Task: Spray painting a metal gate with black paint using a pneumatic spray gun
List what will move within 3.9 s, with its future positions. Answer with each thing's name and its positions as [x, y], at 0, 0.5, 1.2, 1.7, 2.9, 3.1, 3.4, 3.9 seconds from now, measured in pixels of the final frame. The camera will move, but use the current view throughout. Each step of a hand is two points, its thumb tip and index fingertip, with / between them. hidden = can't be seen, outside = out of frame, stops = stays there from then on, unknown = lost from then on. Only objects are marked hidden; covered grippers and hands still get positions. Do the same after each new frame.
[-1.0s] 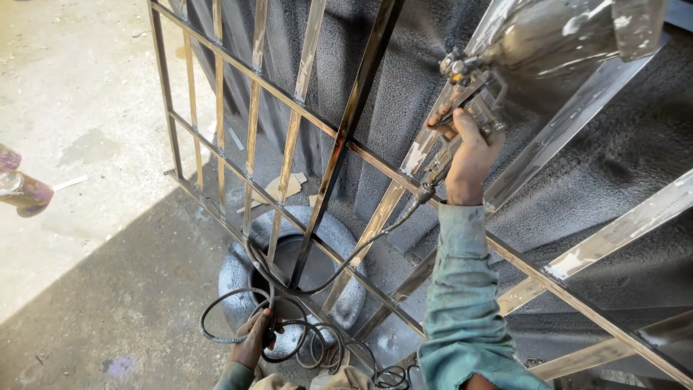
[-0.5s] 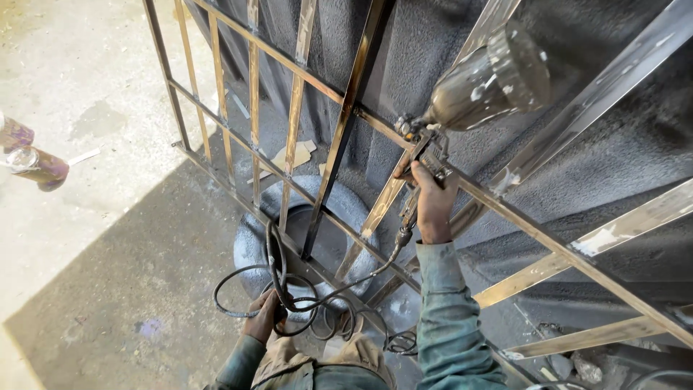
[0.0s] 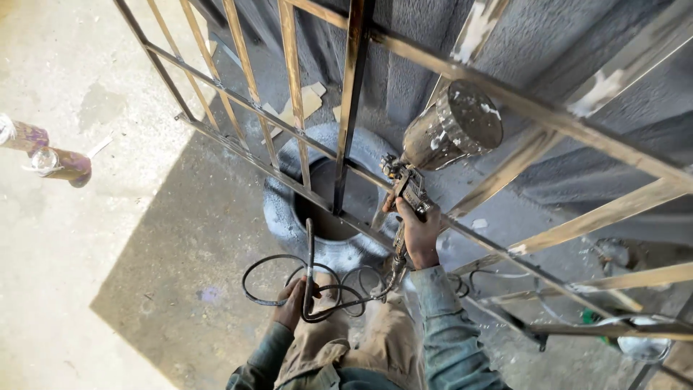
metal pneumatic spray gun with paint cup: [427, 149] [383, 210] [362, 232] [366, 229] [423, 279] [394, 254] [373, 234] [454, 292]
coiled black air hose: [306, 284] [299, 275] [290, 283] [282, 283] [294, 276] [284, 272] [267, 273] [309, 289]
left hand: [302, 275]/[315, 287] [302, 273]/[308, 283] [287, 281]/[294, 289] [280, 281]/[288, 288] [289, 275]/[300, 281] [280, 271]/[291, 276] [264, 269]/[275, 274] [307, 289]/[308, 300]
right hand: [396, 197]/[392, 200] [352, 233]/[365, 235] [344, 256]/[352, 257] [345, 254]/[352, 252] [382, 284]/[388, 282] [359, 268]/[369, 264] [344, 255]/[350, 251] [406, 299]/[420, 308]

